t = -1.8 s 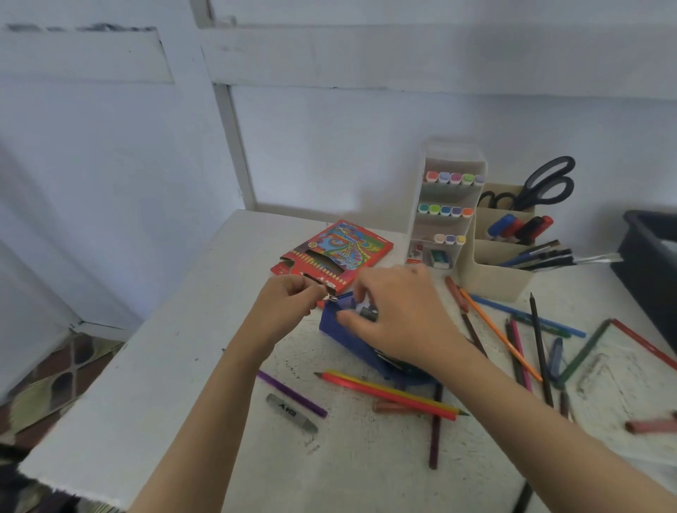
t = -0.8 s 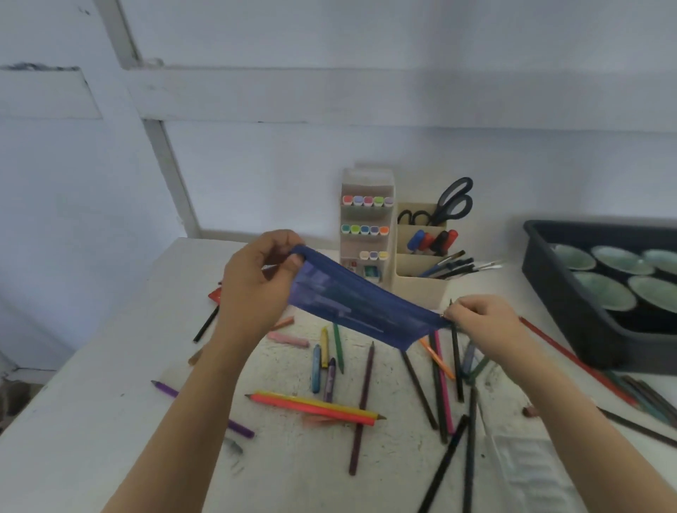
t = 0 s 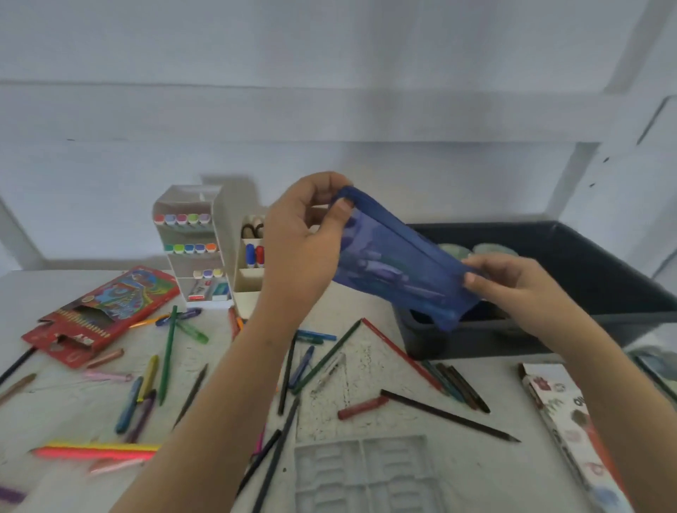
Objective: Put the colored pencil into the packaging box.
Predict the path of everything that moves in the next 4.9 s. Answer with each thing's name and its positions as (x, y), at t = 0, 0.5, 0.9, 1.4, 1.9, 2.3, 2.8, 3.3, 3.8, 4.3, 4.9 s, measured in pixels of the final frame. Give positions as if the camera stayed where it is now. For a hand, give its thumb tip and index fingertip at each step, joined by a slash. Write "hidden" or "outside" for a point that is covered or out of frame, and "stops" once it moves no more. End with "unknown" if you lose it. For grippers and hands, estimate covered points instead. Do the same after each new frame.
blue mesh zipper pouch: (402, 262) (506, 305) (490, 317) (472, 325) stops
white plastic pastel tray: (366, 484) (366, 484) (366, 484) (366, 484) (366, 484) (367, 504) (365, 507) (365, 507) (386, 489) outside (385, 500)
red oil pastel: (362, 407) (362, 407) (362, 407) (362, 407) (362, 407) (362, 407) (374, 403) (321, 374) (326, 411) (346, 369) (354, 362)
black oil pastel: (469, 388) (469, 388) (469, 388) (469, 388) (469, 388) (469, 388) (458, 380) (396, 433) (420, 437) (430, 466) (415, 467)
left hand: (340, 201)/(350, 182) (429, 290)/(438, 283) (429, 301)/(432, 312) (327, 348)/(342, 341) (320, 442)/(322, 424) (301, 439)/(311, 432) (368, 401)/(370, 389) (318, 388)/(326, 371) (328, 433)/(335, 412) (344, 386)/(354, 370) (354, 382)/(358, 369)
right hand: (458, 278)/(446, 273) (548, 293)/(536, 287) (526, 305)/(523, 318) (452, 334)/(443, 331) (441, 413)/(438, 408) (447, 394)/(445, 388) (464, 385)/(467, 381) (394, 443)/(392, 439) (425, 461)/(435, 456) (429, 483)/(434, 480) (416, 482)/(424, 480)

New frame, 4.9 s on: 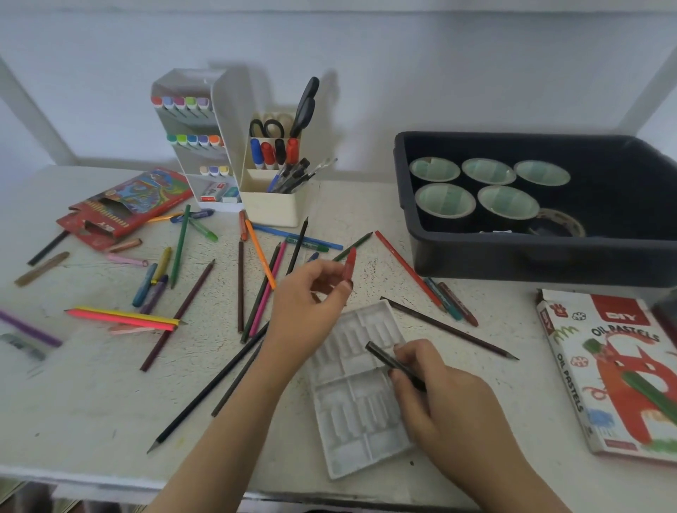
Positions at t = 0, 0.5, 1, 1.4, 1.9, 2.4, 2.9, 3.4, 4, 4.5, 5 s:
white plastic pastel tray: (358, 386) (381, 384) (368, 382) (360, 385) stops
red oil pastel: (349, 267) (328, 306) (354, 303) (393, 313) (377, 319) (388, 334) (389, 341) (390, 346) stops
black oil pastel: (395, 365) (410, 326) (414, 333) (413, 306) (419, 345) (403, 343) (400, 344) (402, 345) stops
brown oil pastel: (458, 304) (458, 304) (458, 304) (458, 304) (458, 304) (458, 304) (458, 304) (458, 304) (458, 304) (451, 295) (400, 314)
left hand: (344, 283)/(349, 270) (324, 316)/(333, 303) (353, 308)/(361, 304) (392, 317)/(403, 308) (374, 325)/(386, 314) (389, 326)/(383, 309) (395, 330)/(385, 315) (392, 337)/(379, 319) (336, 319)/(347, 300) (327, 313)/(336, 305) (323, 311)/(334, 302)
right hand: (390, 375)/(396, 373) (405, 323)/(409, 328) (408, 325)/(416, 331) (411, 318)/(410, 310) (411, 328)/(412, 327) (391, 337)/(401, 325) (397, 338)/(404, 327) (405, 324)/(405, 324) (459, 298)/(460, 289) (464, 297)/(466, 299) (396, 299)/(402, 283)

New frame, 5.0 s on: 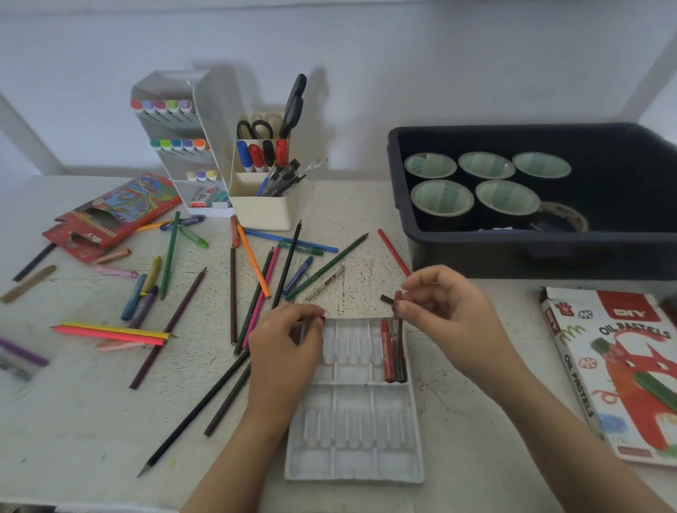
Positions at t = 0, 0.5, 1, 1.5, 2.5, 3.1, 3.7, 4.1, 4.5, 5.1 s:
brown oil pastel: (398, 323) (374, 353) stops
teal oil pastel: (440, 296) (440, 296) (429, 296) (422, 296) (359, 352) stops
white oil pastel: (325, 283) (325, 283) (325, 283) (325, 283) (325, 283) (325, 283) (320, 285) (363, 313) (355, 350) (357, 352)
left hand: (319, 319)/(330, 310) (317, 319)/(328, 309) (318, 319)/(326, 305) (301, 362)/(314, 318) (301, 366)/(317, 332) (301, 366)/(317, 331) (299, 368)/(315, 333) (297, 367)/(313, 332) (297, 370)/(312, 336) (297, 370)/(312, 338)
right hand: (394, 306)/(399, 288) (368, 326)/(371, 312) (393, 310)/(397, 286) (436, 304)/(439, 301) (352, 336)/(353, 313) (348, 310)/(346, 285) (320, 283)/(319, 281) (358, 301)/(362, 303) (347, 337)/(349, 324) (347, 344)/(345, 317)

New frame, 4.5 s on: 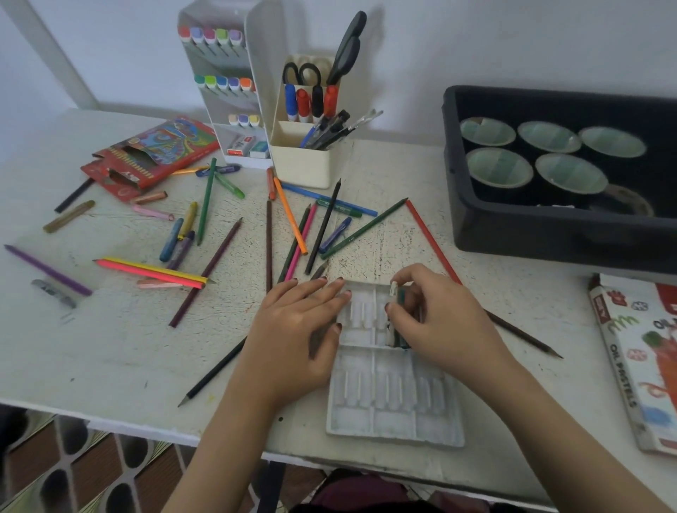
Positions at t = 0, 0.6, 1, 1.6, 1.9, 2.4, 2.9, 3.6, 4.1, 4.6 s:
dark blue oil pastel: (335, 235) (335, 235) (335, 235) (335, 235) (335, 235) (336, 235) (384, 310) (382, 314) (382, 317) (371, 310)
right hand: (387, 300)/(390, 288) (386, 307)/(385, 280) (384, 309)/(382, 282) (381, 304)/(384, 284) (353, 223)/(356, 226) (324, 227)/(348, 213) (382, 281)/(392, 272) (373, 296)/(380, 278) (367, 306)/(381, 275) (349, 200)/(348, 195)

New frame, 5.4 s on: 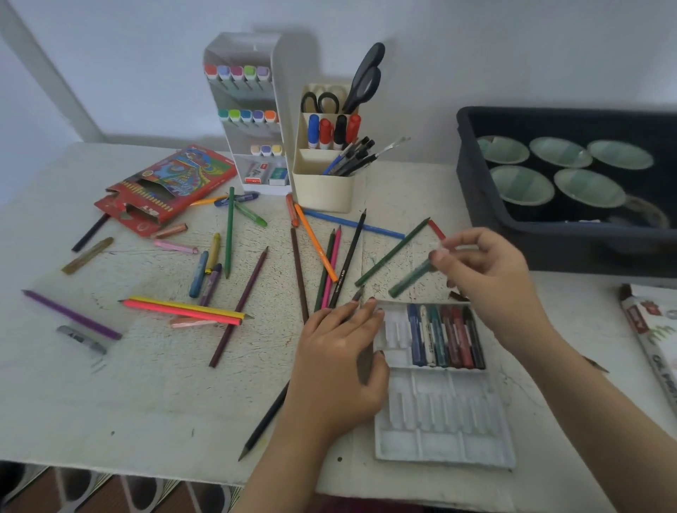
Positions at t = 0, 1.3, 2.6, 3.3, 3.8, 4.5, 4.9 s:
green oil pastel: (413, 277) (404, 337) stops
purple oil pastel: (210, 285) (210, 285) (287, 265) (400, 328) (392, 337) (392, 340) hidden
light blue oil pastel: (199, 274) (199, 274) (254, 263) (357, 336) (356, 351) (356, 351) (356, 364)
left hand: (381, 354)/(385, 315) (381, 344)/(391, 316) (254, 272)/(255, 276) (363, 343)/(360, 331) (371, 364)/(362, 329) (370, 361)/(371, 327) (325, 343)/(332, 300)
right hand: (430, 252)/(439, 245) (392, 333)/(392, 285) (279, 260)/(292, 277) (393, 324)/(398, 296) (382, 338)/(383, 296) (383, 337)/(378, 303) (339, 318)/(356, 323)

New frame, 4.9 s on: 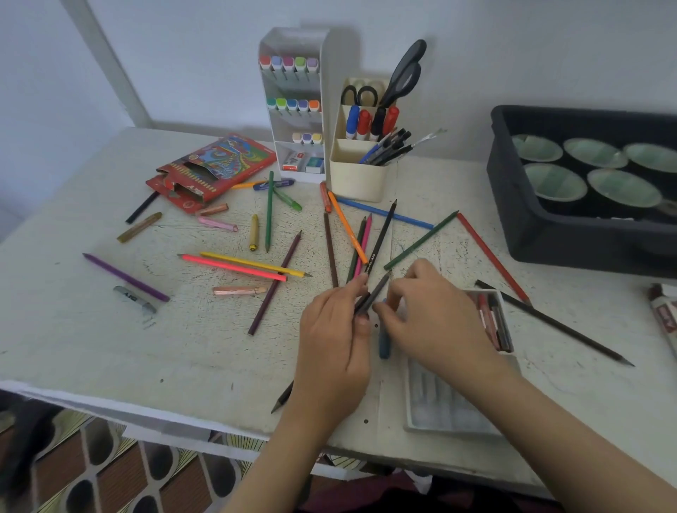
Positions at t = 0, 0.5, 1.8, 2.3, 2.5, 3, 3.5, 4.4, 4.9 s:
light blue oil pastel: (384, 336) (419, 299) (410, 314) stops
gray oil pastel: (134, 299) (134, 299) (134, 299) (136, 305) (134, 299) (324, 291) (414, 392) stops
peach oil pastel: (238, 291) (238, 291) (238, 291) (241, 290) (250, 278) (398, 305) (445, 391) (426, 390) (423, 394)
left hand: (359, 312)/(366, 274) (373, 318)/(371, 283) (273, 267)/(283, 253) (113, 305)/(138, 289) (132, 299)/(138, 291) (315, 292)/(336, 259) (420, 364)/(424, 341) (413, 373)/(423, 345) (415, 376)/(420, 344)
right hand: (371, 293)/(386, 299) (414, 274)/(428, 296) (323, 274)/(329, 275) (245, 282)/(244, 280) (255, 274)/(254, 275) (406, 293)/(399, 285) (448, 371)/(451, 348) (426, 367)/(430, 356) (419, 376)/(418, 358)

